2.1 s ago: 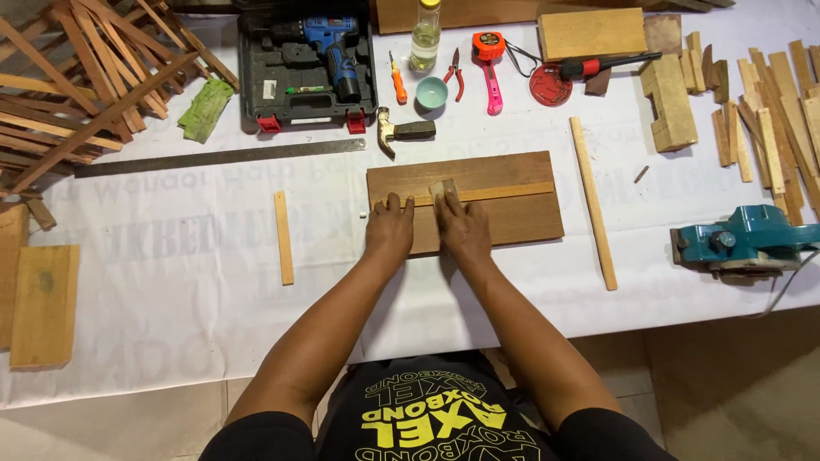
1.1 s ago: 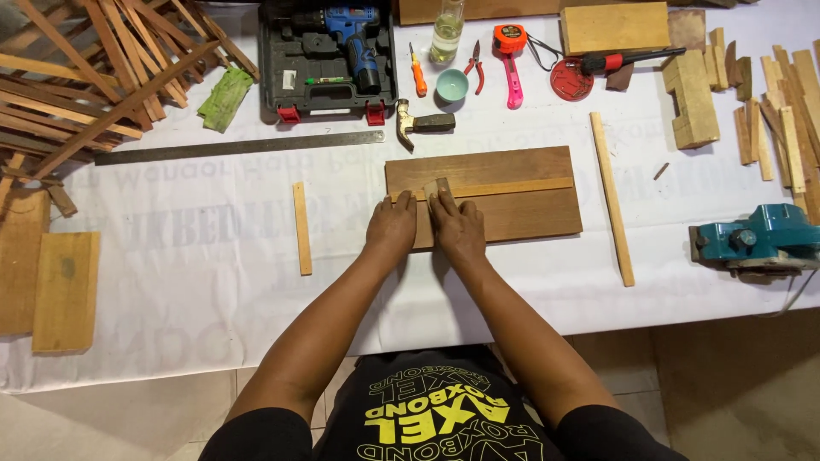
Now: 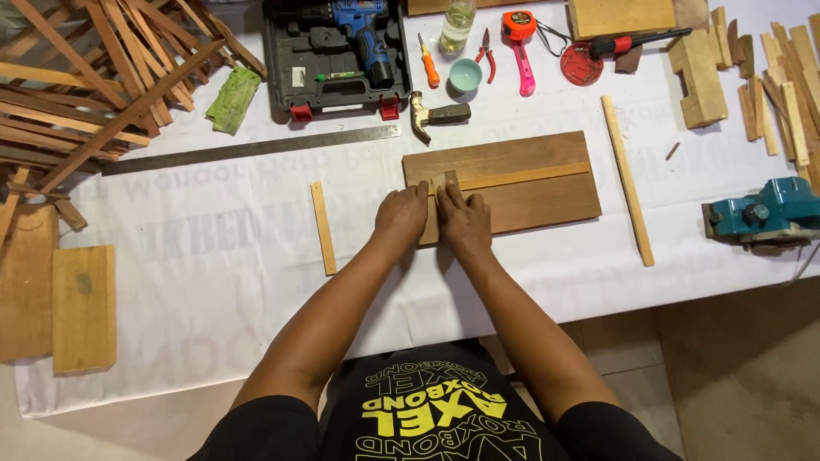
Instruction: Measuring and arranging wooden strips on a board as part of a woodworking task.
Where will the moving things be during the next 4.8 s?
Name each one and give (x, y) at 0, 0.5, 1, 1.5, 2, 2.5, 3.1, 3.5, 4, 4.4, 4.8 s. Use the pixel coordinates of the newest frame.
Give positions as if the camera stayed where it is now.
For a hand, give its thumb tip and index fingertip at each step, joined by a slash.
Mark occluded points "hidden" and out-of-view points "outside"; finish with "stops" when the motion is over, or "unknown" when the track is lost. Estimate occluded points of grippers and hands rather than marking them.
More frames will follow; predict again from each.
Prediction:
sanding block: (446, 196) (445, 196) (461, 195) (536, 190) (477, 187) (581, 183) (515, 195) (440, 215) (392, 245) (423, 246) (389, 256)
left hand: (417, 206)/(421, 188) (414, 212)/(419, 198) (425, 225)/(431, 197) (428, 229)/(454, 189) (445, 216)/(455, 182) (455, 213)/(453, 182) (499, 210)/(493, 186) (438, 219)/(436, 201) (385, 264)/(386, 242) (419, 237)/(418, 216) (500, 212)/(497, 192)
right hand: (444, 214)/(438, 191) (442, 216)/(438, 189) (459, 209)/(454, 186) (533, 203)/(531, 176) (479, 201)/(474, 178) (579, 198)/(576, 171) (521, 219)/(514, 189) (448, 237)/(439, 209) (393, 271)/(386, 243) (426, 253)/(422, 229) (516, 212)/(515, 196)

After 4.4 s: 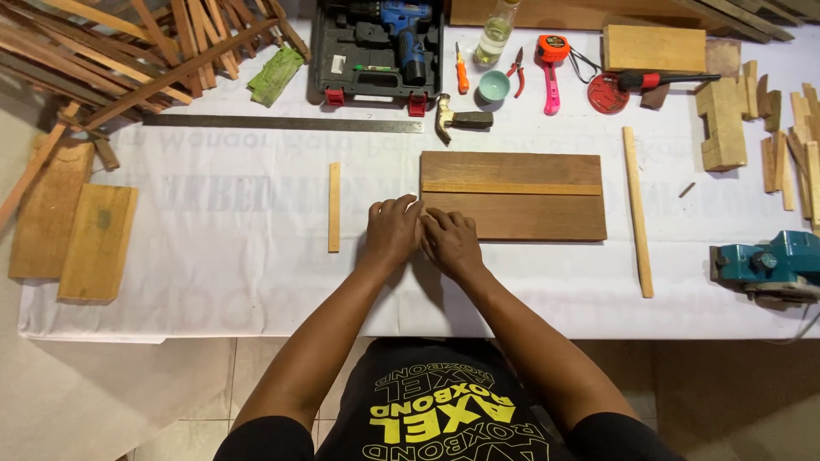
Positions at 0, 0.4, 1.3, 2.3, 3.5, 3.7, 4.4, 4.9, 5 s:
sanding block: (420, 233) (383, 246) stops
long wooden strip: (511, 188) (503, 193) (508, 196) (575, 188) (656, 212) (657, 213) (652, 223) stops
left hand: (417, 222)/(420, 202) (500, 211)/(500, 191) (523, 199)/(524, 193) (572, 196)/(569, 167) (646, 218)/(648, 202) (646, 220)/(648, 204) (518, 214)/(517, 189) (387, 216)/(379, 198) (365, 220)/(356, 202)
right hand: (422, 240)/(422, 216) (516, 215)/(517, 199) (560, 206)/(562, 196) (584, 203)/(577, 202) (652, 224)/(647, 213) (654, 221)/(650, 208) (522, 204)/(523, 186) (391, 214)/(387, 195) (371, 220)/(365, 201)

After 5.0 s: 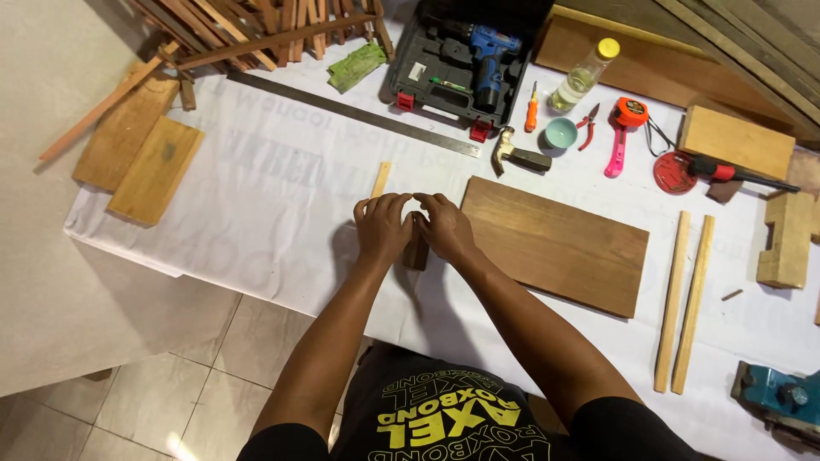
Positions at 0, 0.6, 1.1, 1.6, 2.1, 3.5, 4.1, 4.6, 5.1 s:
sanding block: (415, 246) (415, 246) (415, 246) (415, 246) (415, 246) (471, 239) (548, 250) (554, 245) (560, 251)
short wooden strip: (375, 201) (386, 201) (416, 204) (525, 231) (540, 234) (552, 243) (569, 240) (561, 231) (545, 227)
left hand: (409, 215)/(407, 195) (380, 220)/(377, 195) (404, 213)/(414, 199) (505, 231)/(515, 222) (520, 238)/(529, 225) (467, 220)/(466, 209) (526, 254)/(536, 233) (518, 251)/(531, 226) (504, 253)/(518, 223)
right hand: (416, 216)/(416, 197) (393, 207)/(385, 187) (433, 211)/(432, 199) (533, 241)/(536, 233) (543, 245)/(547, 233) (465, 271)/(470, 235) (539, 267)/(545, 236) (548, 257)/(554, 229) (545, 262)/(558, 235)

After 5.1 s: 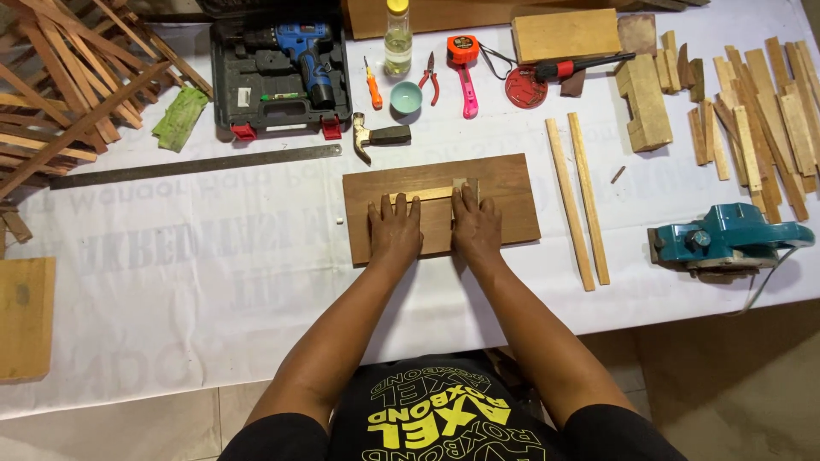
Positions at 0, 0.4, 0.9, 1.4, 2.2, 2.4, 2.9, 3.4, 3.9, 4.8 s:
sanding block: (465, 202) (427, 204) (474, 200) (427, 206) (427, 205) (438, 202) (454, 197) (469, 195) (434, 207) (465, 211)
left hand: (415, 231)/(414, 197) (411, 222)/(411, 194) (407, 223)/(406, 196) (410, 218)/(407, 187) (407, 219)/(409, 200) (404, 225)/(408, 201) (402, 222)/(408, 201) (407, 220)/(408, 207) (404, 204)/(405, 185) (422, 208)/(423, 198)
right hand: (458, 219)/(456, 188) (426, 221)/(420, 195) (463, 214)/(463, 186) (430, 219)/(422, 194) (423, 219)/(419, 194) (437, 216)/(431, 189) (450, 216)/(447, 185) (463, 214)/(459, 183) (433, 225)/(424, 198) (457, 230)/(457, 201)

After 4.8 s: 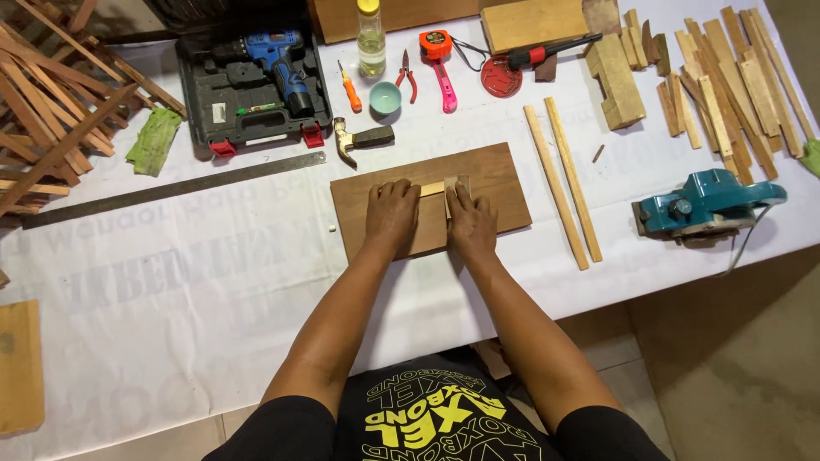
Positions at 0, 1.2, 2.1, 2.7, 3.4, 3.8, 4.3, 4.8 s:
sanding block: (457, 200) (456, 219) (456, 219) (442, 224) (439, 201) (419, 197) (466, 183) (428, 192)
short wooden strip: (424, 190) (449, 179) (440, 179) (428, 185) (427, 189) (432, 185) (425, 185) (440, 179)
left hand: (415, 201)/(415, 192) (424, 192)/(419, 184) (411, 193)/(405, 180) (436, 219)/(428, 206) (404, 206)/(401, 191) (410, 217)/(403, 193) (399, 218)/(395, 192) (414, 210)/(411, 187)
right hand: (453, 219)/(448, 190) (476, 176)/(472, 165) (470, 169)/(471, 166) (445, 230)/(448, 213) (445, 224)/(434, 199) (423, 216)/(411, 193) (463, 197)/(458, 174) (426, 209)/(419, 186)

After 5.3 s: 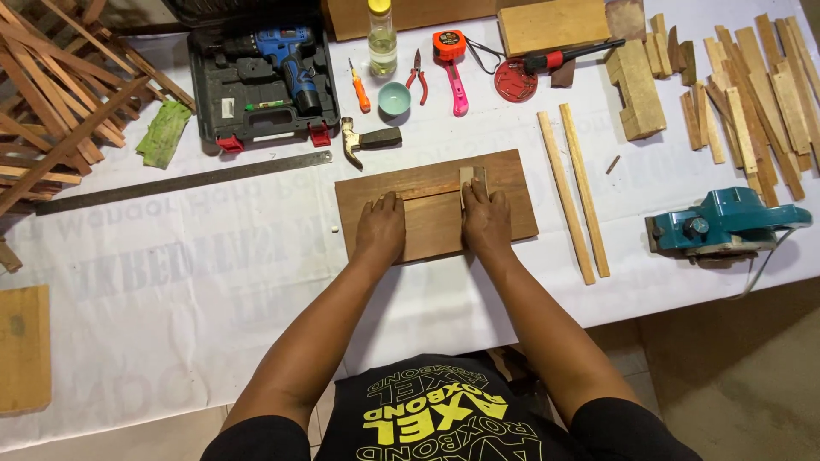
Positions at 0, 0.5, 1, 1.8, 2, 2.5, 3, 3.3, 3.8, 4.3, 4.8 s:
sanding block: (473, 192) (417, 198) (473, 190) (441, 195) (463, 192) (418, 201) (468, 195) (430, 198) (451, 197) (479, 211) (447, 232)
short wooden strip: (433, 191) (443, 188) (434, 190) (439, 189) (431, 190) (443, 191) (434, 194) (436, 187) (435, 190) (455, 195) (458, 196)
left hand: (395, 219)/(396, 197) (407, 216)/(410, 184) (389, 213)/(392, 183) (404, 214)/(409, 180) (398, 214)/(401, 181) (411, 210)/(408, 178) (396, 220)/(401, 185) (395, 210)/(396, 182) (392, 219)/(399, 191) (444, 213)/(428, 191) (436, 225)/(424, 208)
right hand: (469, 208)/(466, 185) (416, 219)/(411, 191) (469, 205)/(463, 180) (440, 213)/(431, 190) (463, 212)/(455, 189) (409, 226)/(405, 202) (466, 211)/(458, 190) (430, 217)/(423, 194) (453, 215)/(444, 191) (487, 231)/(477, 207) (463, 263)/(451, 236)

